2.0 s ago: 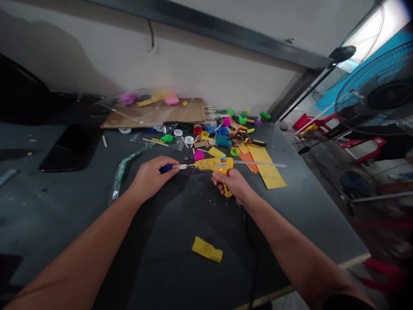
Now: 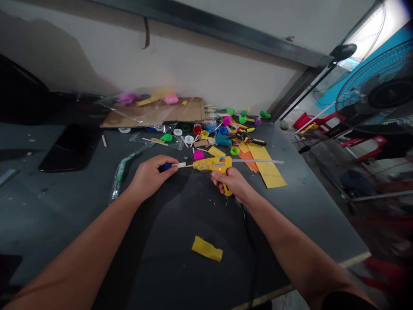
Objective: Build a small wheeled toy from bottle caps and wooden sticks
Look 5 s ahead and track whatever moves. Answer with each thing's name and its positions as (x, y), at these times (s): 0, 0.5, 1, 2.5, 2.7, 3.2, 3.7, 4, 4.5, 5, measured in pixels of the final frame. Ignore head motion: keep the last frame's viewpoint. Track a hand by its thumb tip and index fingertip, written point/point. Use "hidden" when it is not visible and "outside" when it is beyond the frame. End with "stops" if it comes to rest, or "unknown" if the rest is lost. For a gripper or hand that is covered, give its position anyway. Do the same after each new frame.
yellow hot glue gun: (218, 164) (218, 164) (217, 163) (284, 175) (281, 175) stops
magenta bottle cap: (198, 155) (198, 155) (198, 155) (198, 155) (198, 155) (198, 155) (197, 163) (193, 168) stops
right hand: (210, 173)/(215, 180) (211, 171)/(213, 179) (209, 170)/(213, 180) (280, 176)/(280, 177) (282, 177)/(286, 184) (200, 161)/(190, 148) (198, 170)/(196, 160) (194, 174)/(194, 164) (196, 173)/(193, 165) (197, 174)/(193, 164)

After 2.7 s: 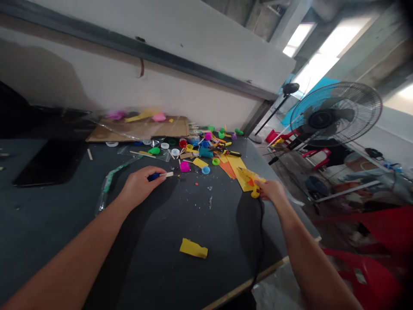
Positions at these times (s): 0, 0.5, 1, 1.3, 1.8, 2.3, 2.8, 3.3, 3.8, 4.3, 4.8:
magenta bottle cap: (185, 167) (185, 167) (184, 173) (180, 177) stops
left hand: (166, 177)/(166, 174) (166, 177)/(166, 175) (166, 177)/(167, 175) (167, 178)/(168, 176) (168, 179)/(170, 177) (167, 183)/(168, 172) (167, 186)/(166, 173) stops
right hand: (255, 183)/(258, 189) (186, 171)/(178, 160) (185, 180)/(182, 171) (181, 183)/(181, 174) (183, 182)/(180, 175) (184, 183)/(180, 174) (184, 183)/(181, 175) (184, 182)/(181, 173) (184, 182)/(181, 176) stops

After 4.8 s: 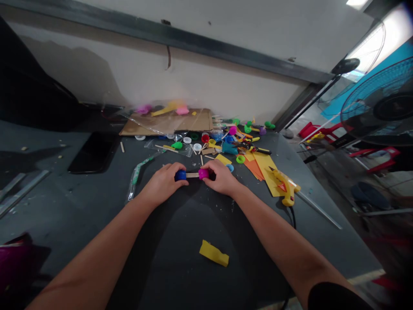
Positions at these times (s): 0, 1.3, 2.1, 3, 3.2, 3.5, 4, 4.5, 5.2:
left hand: (187, 182)/(185, 172) (190, 177)/(194, 173) (190, 176)/(195, 173) (191, 180)/(194, 165) (188, 180)/(190, 164) (186, 177)/(187, 169) stops

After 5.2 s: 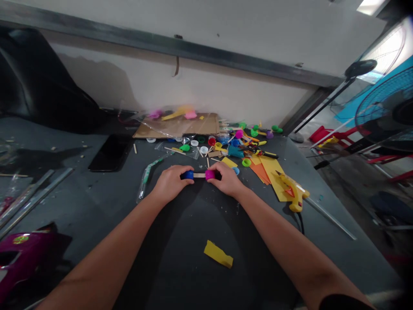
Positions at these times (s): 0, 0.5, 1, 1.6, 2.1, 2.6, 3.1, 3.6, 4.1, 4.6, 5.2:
left hand: (192, 179)/(194, 170) (192, 179)/(195, 170) (193, 180)/(194, 169) (190, 178)/(191, 169) (193, 182)/(195, 173) (193, 182)/(196, 173) (193, 182)/(196, 173) (192, 183)/(195, 168) (195, 183)/(197, 169) (199, 180)/(202, 172) (199, 179)/(201, 177)

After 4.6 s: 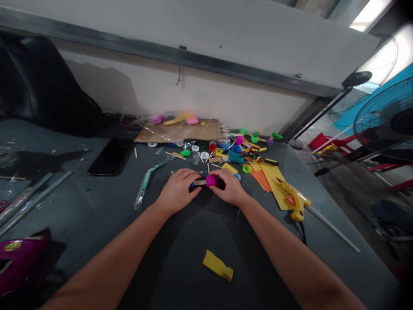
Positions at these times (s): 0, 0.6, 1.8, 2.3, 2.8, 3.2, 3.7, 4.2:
left hand: (200, 187)/(203, 178) (199, 185)/(202, 183) (199, 185)/(203, 183) (194, 192)/(195, 173) (194, 188)/(196, 179) stops

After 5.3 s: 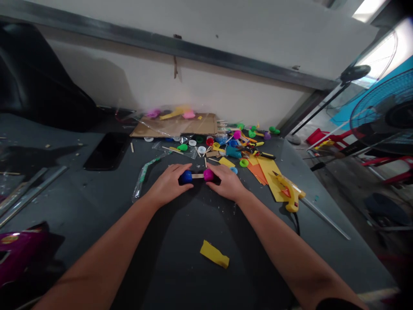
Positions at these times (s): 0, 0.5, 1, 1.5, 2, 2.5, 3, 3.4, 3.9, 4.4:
left hand: (192, 185)/(193, 165) (190, 182)/(189, 170) (189, 182)/(191, 170) (190, 181)/(192, 173) (190, 181)/(192, 173) (190, 181)/(193, 173) (190, 181)/(194, 174) (190, 181)/(193, 174) (190, 184)/(194, 171) (157, 143)/(158, 139)
right hand: (208, 183)/(204, 163) (211, 181)/(206, 165) (210, 182)/(207, 171) (210, 181)/(208, 174) (209, 181)/(208, 175) (208, 181)/(208, 174) (208, 182)/(208, 174) (209, 182)/(208, 174) (208, 184)/(206, 166) (277, 137)/(268, 135)

